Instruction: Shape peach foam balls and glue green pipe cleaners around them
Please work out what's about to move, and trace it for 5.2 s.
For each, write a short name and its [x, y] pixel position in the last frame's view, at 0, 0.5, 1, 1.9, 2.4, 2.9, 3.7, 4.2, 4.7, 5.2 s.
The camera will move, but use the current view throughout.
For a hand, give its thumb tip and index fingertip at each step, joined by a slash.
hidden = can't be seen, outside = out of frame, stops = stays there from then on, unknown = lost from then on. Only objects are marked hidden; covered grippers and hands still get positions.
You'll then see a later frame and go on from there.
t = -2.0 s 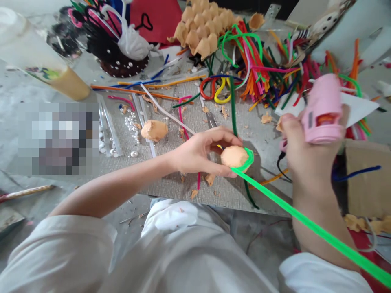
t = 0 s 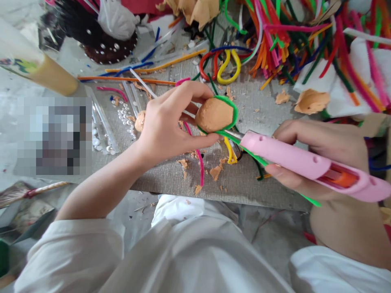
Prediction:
peach egg-shaped ball: [214, 115] [216, 117] [215, 116] [214, 115] [214, 116] [211, 113] [216, 126] [220, 136] [223, 144] [224, 149]
bright green pipe cleaner: [250, 154] [251, 157] [250, 152] [249, 146] [248, 145] [248, 134] [338, 105] outside hidden hidden
pink hot glue gun: [312, 165] [304, 164] [306, 162] [310, 159] [310, 156] [335, 121] [314, 93] stops
left hand: [214, 136]/[214, 100] [212, 135]/[216, 103] [214, 135]/[215, 102] [214, 134]/[214, 104] [217, 138]/[216, 105] [215, 135]/[209, 103] [224, 146]/[215, 120] [228, 165]/[224, 120] [225, 179]/[227, 129] [229, 187]/[225, 133]
right hand: [256, 168]/[282, 159] [255, 167]/[279, 160] [256, 164]/[282, 160] [263, 158]/[293, 157] [267, 159]/[296, 156] [265, 153]/[287, 123] [283, 117]/[280, 122] [296, 125]/[296, 117] unknown

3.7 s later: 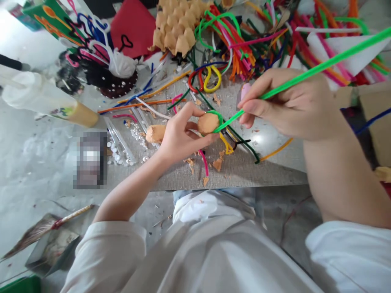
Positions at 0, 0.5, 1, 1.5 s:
peach egg-shaped ball: [208, 124] [211, 129] [213, 133] [213, 135]
bright green pipe cleaner: [278, 90] [295, 76] [311, 72] [317, 78]
left hand: [218, 138]/[206, 119] [223, 150]/[212, 117] [221, 159]/[213, 122] [223, 162]/[211, 124]
right hand: [242, 106]/[245, 109] [241, 108]/[249, 104] [240, 110]/[251, 113] [245, 113]/[255, 116]

